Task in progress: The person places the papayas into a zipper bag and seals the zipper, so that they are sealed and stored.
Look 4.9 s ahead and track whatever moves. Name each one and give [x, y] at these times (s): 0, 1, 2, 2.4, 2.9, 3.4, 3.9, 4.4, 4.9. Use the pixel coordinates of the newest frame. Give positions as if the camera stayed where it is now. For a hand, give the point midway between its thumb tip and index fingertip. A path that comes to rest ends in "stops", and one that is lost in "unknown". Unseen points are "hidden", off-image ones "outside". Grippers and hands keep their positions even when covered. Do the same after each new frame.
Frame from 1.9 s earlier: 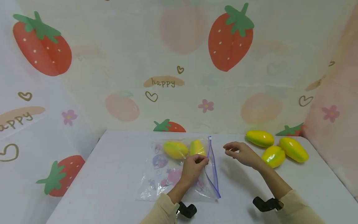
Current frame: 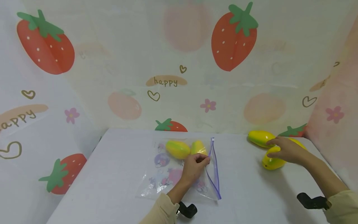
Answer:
yellow-green papaya: [274, 159] [272, 160] [268, 158] [268, 157] [268, 158] [264, 159] [256, 159] [244, 158] [235, 158]
right hand: [257, 148] [265, 157] [260, 155] [261, 154] [260, 154] [254, 153] [247, 152] [237, 151] [230, 151]

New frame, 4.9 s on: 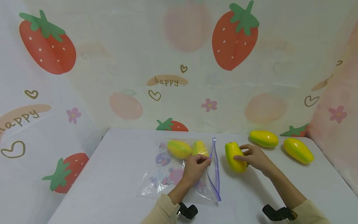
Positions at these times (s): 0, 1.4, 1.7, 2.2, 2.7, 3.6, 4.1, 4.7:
yellow-green papaya: [235, 157] [213, 160] [211, 158] [205, 152] [201, 150] stops
yellow-green papaya: [200, 150] [195, 150] [192, 150] [188, 151] [185, 151] stops
yellow-green papaya: [180, 149] [174, 148] [172, 148] [168, 147] [165, 147] stops
right hand: [231, 150] [210, 152] [210, 154] [208, 151] [208, 150] [220, 144] [229, 142] [240, 137]

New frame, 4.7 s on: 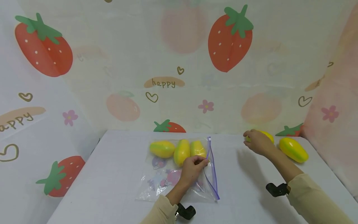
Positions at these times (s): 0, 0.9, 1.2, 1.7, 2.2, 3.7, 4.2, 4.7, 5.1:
yellow-green papaya: [262, 137] [257, 137] [257, 138] [257, 138] [257, 138] [255, 142] [255, 145] [251, 149] [248, 152]
right hand: [237, 138] [246, 134] [247, 133] [249, 134] [251, 135] [250, 139] [249, 143] [245, 146] [242, 149]

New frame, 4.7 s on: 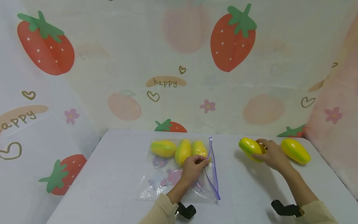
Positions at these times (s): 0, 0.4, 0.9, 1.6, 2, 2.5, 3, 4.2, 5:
yellow-green papaya: [252, 149] [249, 153] [244, 156] [232, 163] [223, 169] [217, 173] [208, 176] [198, 177] [198, 177]
right hand: [246, 147] [243, 150] [238, 153] [227, 159] [219, 165] [211, 169] [207, 167] [211, 166] [225, 160]

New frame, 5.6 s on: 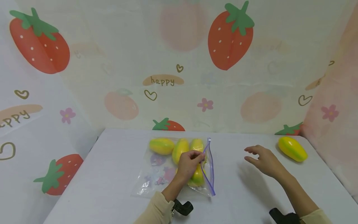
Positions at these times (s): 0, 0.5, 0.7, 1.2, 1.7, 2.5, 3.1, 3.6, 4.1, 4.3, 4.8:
yellow-green papaya: [293, 149] [293, 149] [293, 149] [293, 149] [291, 149] [292, 148] [291, 147] [292, 146] [290, 148] [289, 149] [282, 151]
right hand: [237, 152] [249, 146] [254, 144] [264, 138] [272, 136] [282, 141] [283, 144] [285, 145] [283, 145] [282, 146] [274, 148]

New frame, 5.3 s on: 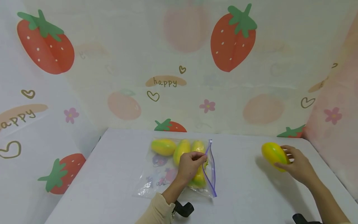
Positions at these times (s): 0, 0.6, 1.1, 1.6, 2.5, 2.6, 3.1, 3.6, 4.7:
yellow-green papaya: [197, 177] [197, 177] [197, 177] [197, 177] [195, 178] [192, 178] [181, 177] [177, 174] [169, 171]
yellow-green papaya: [276, 157] [266, 158] [257, 160] [243, 166] [222, 176] [221, 176] [213, 177] [208, 177] [200, 181]
right hand: [268, 152] [259, 153] [251, 156] [237, 162] [217, 171] [216, 171] [208, 172] stops

